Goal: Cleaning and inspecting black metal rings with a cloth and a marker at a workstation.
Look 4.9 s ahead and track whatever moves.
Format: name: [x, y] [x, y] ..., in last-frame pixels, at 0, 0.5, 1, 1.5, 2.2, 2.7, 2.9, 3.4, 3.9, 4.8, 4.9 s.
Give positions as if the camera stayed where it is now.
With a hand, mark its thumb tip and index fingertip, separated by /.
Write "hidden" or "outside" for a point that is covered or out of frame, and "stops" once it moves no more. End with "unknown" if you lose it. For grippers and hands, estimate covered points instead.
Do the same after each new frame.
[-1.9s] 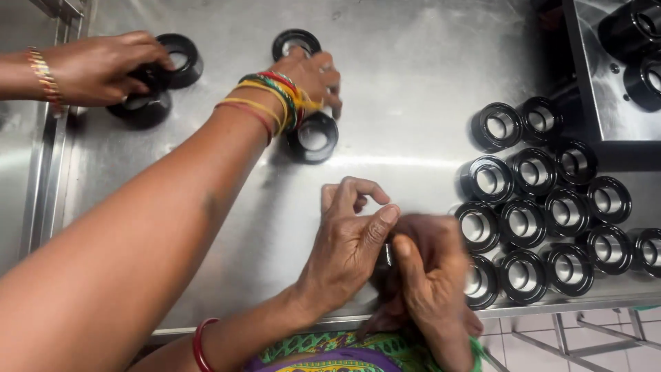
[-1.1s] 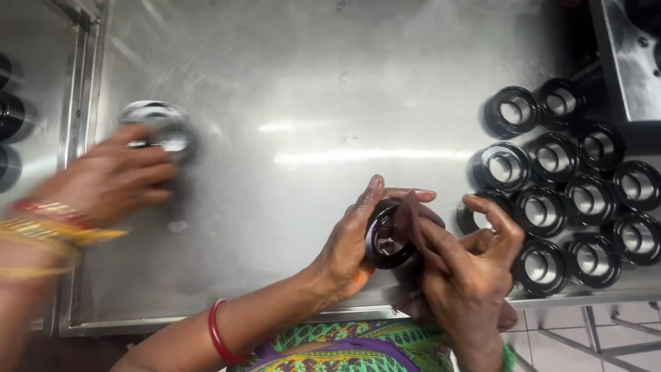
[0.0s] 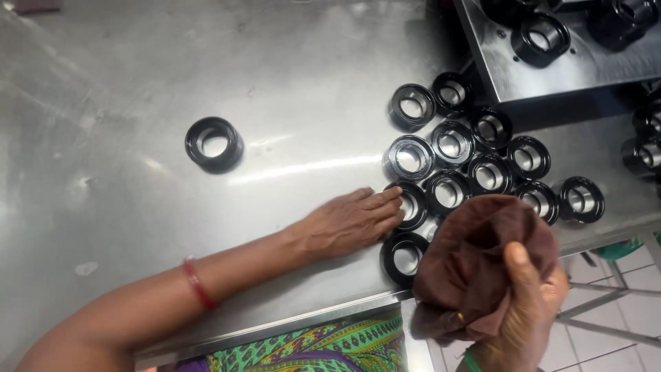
brown cloth: [480, 263] [360, 228] [348, 273] [370, 272] [555, 309] [373, 241] [353, 268] [413, 238] [382, 231] [376, 226] [383, 238]
black metal ring: [406, 206] [310, 218] [307, 250] [350, 240] [254, 172] stops
black metal ring: [404, 259] [404, 259] [404, 259] [404, 259] [404, 259] [326, 238] [296, 226] [321, 217] [341, 241] [350, 240] [352, 239]
left hand: [388, 234]/[400, 212] [305, 180]/[314, 216] [310, 215]/[326, 252] [321, 196]/[348, 212] [384, 247]/[395, 217] [332, 198]/[339, 229] [293, 200]/[309, 227] [344, 244]/[344, 247] [359, 279]/[359, 256] [363, 295]/[362, 269] [361, 293]/[363, 265]
right hand: [509, 246]/[503, 221] [347, 231]/[347, 212] [349, 229]/[346, 244] [400, 226]/[374, 238] [589, 289]/[559, 274] [353, 246]/[362, 227] [329, 260]/[333, 239] [406, 222]/[417, 202] [364, 232]/[367, 203] [358, 238]/[360, 209] [355, 234]/[350, 223]

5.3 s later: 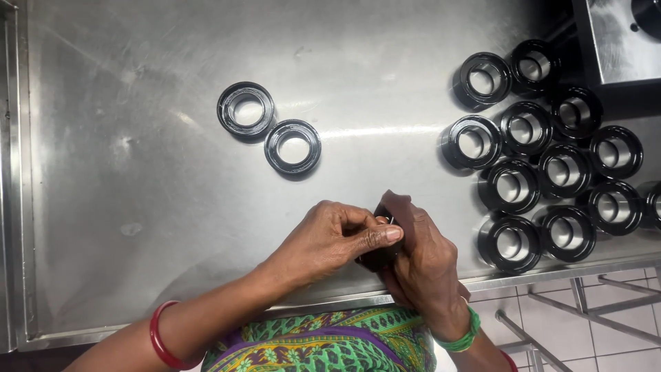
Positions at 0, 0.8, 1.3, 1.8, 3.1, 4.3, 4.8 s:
brown cloth: [400, 219] [403, 211] [403, 223] [422, 209] [403, 218] [355, 253] hidden
black metal ring: [380, 243] [376, 227] [360, 226] [382, 222] [386, 241] [328, 220] [250, 201]
left hand: [394, 237]/[384, 251] [397, 261]/[392, 237] [411, 271]/[386, 256] [399, 274]/[401, 235] [395, 270]/[386, 257] [318, 177]/[367, 184] [287, 223]/[278, 183]
right hand: [384, 226]/[394, 197] [377, 230]/[386, 199] [380, 233]/[396, 200] [396, 210]/[398, 190] [374, 227]/[402, 196] [349, 269]/[349, 237] unknown

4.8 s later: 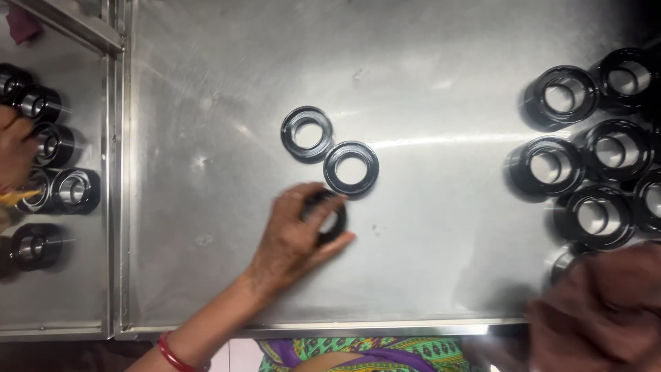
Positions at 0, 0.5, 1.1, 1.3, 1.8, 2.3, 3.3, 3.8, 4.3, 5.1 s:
brown cloth: hidden hidden [457, 274] [458, 274] [459, 305] [473, 269] [607, 308] outside [616, 365] [432, 294]
black metal ring: [323, 216] [305, 180] stops
black metal ring: [545, 167] [559, 150] [415, 226] [414, 242] [458, 287] [461, 250] [253, 169] stops
black metal ring: [561, 98] [561, 98] [561, 98] [561, 98] [561, 98] [561, 98] [561, 98] [561, 98] [481, 122] [410, 239]
left hand: [351, 238]/[343, 199] [541, 194]/[554, 160] [397, 187]/[405, 209] [409, 197]/[413, 228] [458, 216]/[457, 248] [432, 206]/[463, 203] [423, 251]/[431, 209] [619, 213]/[606, 178] [484, 153]/[479, 125] [393, 200]/[409, 230]

